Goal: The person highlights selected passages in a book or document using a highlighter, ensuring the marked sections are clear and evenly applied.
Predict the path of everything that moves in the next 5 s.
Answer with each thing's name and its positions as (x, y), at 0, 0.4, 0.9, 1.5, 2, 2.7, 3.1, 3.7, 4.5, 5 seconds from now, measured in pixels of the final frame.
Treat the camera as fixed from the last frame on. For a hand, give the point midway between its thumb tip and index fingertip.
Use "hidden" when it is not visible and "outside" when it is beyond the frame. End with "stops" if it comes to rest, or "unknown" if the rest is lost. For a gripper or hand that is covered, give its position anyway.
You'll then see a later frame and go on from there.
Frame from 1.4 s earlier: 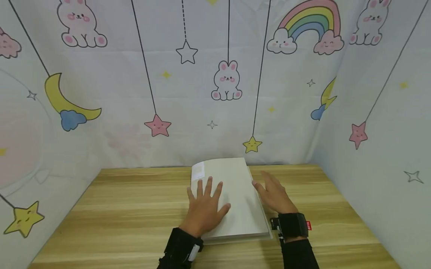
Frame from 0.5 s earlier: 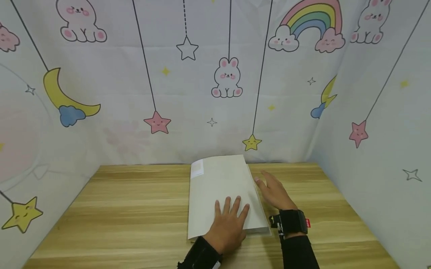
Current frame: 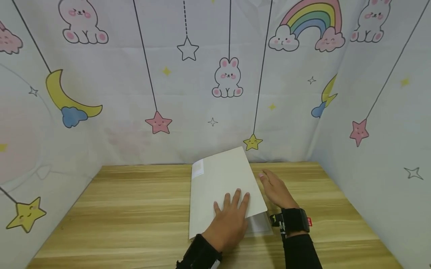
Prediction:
cream folder with clipped document: (226, 194) (222, 191) (217, 194) (211, 199) (201, 198) (191, 199) stops
left hand: (243, 204) (232, 191) (223, 188) (192, 172) (146, 175) (143, 201) (172, 194) (197, 198) (198, 202) (205, 199)
right hand: (257, 170) (252, 173) (243, 186) (242, 190) (242, 190) (242, 191) (242, 192) (241, 192) (241, 196) (241, 197)

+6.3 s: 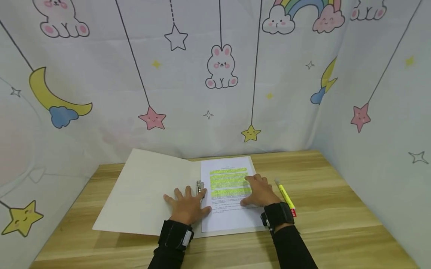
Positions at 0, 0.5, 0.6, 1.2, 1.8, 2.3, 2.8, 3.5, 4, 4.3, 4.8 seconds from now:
yellow highlighter: (286, 195) (286, 195) (286, 195) (282, 189) (250, 177) (226, 185) (222, 186) (236, 172) (250, 169) (253, 170) (247, 171)
clear highlighter cap: (278, 182) (278, 182) (278, 182) (278, 183) (238, 173) (217, 182) (214, 184) (208, 176) (223, 202) (226, 212) (230, 229)
left hand: (205, 198) (205, 196) (206, 195) (200, 183) (208, 179) (217, 181) (214, 182) (207, 174) (220, 203) (229, 237) (237, 241)

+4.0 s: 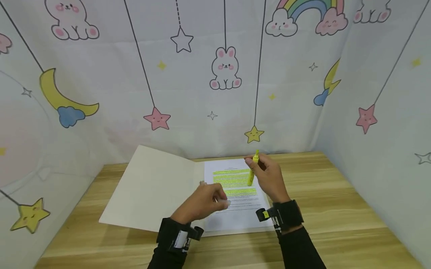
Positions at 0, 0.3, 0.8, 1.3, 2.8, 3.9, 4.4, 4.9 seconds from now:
yellow highlighter: (253, 168) (256, 169) (251, 170) (257, 166) (244, 184) (237, 186) stops
clear highlighter cap: (226, 203) (229, 213) (233, 230) (237, 248) stops
left hand: (223, 203) (232, 238) (240, 242) (203, 199) (217, 203) (217, 203) unknown
right hand: (241, 159) (243, 158) (242, 156) (244, 160) (226, 187) (223, 189) stops

